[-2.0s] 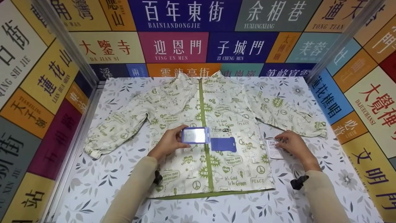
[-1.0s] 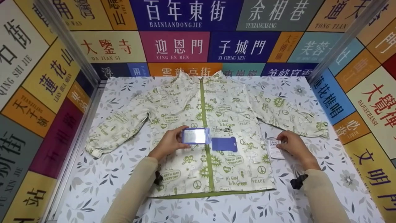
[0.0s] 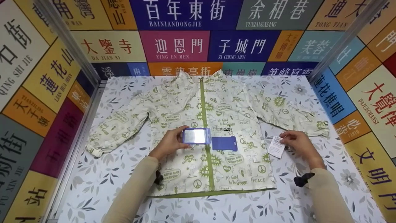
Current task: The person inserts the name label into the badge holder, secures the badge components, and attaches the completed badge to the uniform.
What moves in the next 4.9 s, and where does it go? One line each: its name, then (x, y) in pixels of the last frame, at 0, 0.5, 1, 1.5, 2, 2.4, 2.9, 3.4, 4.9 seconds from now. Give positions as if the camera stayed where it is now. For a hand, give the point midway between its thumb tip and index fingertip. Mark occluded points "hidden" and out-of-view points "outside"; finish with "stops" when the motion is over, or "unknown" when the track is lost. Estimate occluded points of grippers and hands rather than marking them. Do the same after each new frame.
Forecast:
blue badge holder frame with clear window: (196, 136) (196, 136) (197, 137) (199, 135) (201, 133) (202, 133) (203, 133) (204, 133) (206, 133)
white printed name label: (277, 147) (278, 138) (268, 131) (249, 127) (229, 128) (221, 131) (219, 131) (216, 131) (209, 132)
left hand: (194, 134) (194, 134) (195, 134) (197, 133) (198, 131) (199, 131) (201, 130) (201, 131) (205, 131)
right hand: (283, 136) (290, 129) (280, 126) (261, 124) (241, 125) (233, 127) (231, 127) (227, 128) (220, 129)

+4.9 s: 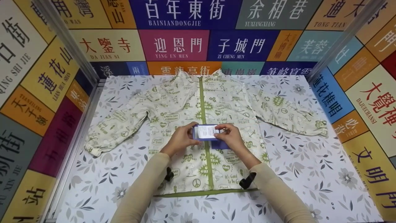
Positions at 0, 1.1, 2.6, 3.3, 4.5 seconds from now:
white printed name label: (209, 131) (206, 132) (207, 132) (202, 132) (199, 133)
right hand: (219, 129) (217, 128) (220, 122) (233, 126) (235, 139)

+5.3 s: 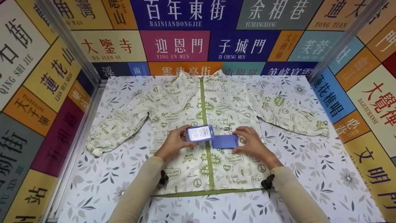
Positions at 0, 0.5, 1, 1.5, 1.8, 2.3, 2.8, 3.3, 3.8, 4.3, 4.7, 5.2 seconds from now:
solid blue badge back cover: (225, 142) (228, 134) (229, 129) (224, 131) (224, 132) (223, 132) (222, 132) (219, 133) (217, 133) (217, 134) stops
right hand: (236, 139) (241, 132) (241, 128) (236, 129) (236, 129) (236, 129) (235, 130) (231, 131) (229, 130) stops

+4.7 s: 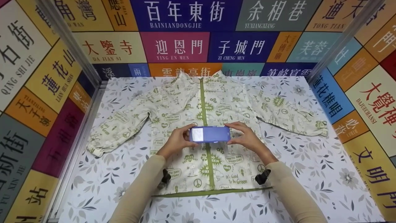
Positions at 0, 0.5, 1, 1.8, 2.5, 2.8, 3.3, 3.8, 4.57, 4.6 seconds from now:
solid blue badge back cover: (217, 134) (214, 134) (210, 134) (207, 135) stops
right hand: (230, 131) (227, 131) (223, 132) (220, 132) (220, 133) stops

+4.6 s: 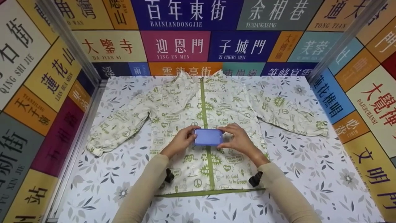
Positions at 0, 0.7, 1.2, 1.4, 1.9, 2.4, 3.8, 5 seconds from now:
right hand: (222, 135) (220, 136) (220, 137) (220, 136) (221, 137) (221, 138) (221, 131) (224, 125)

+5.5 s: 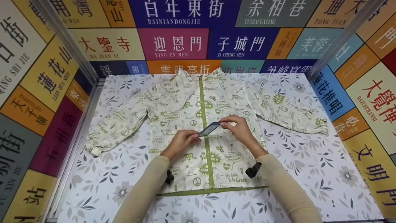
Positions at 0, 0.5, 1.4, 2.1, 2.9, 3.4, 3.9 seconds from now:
left hand: (204, 133) (207, 137) (207, 140) (207, 140) (205, 138) stops
right hand: (224, 120) (222, 117) (219, 115) (219, 116) (224, 113) (230, 115) (230, 119)

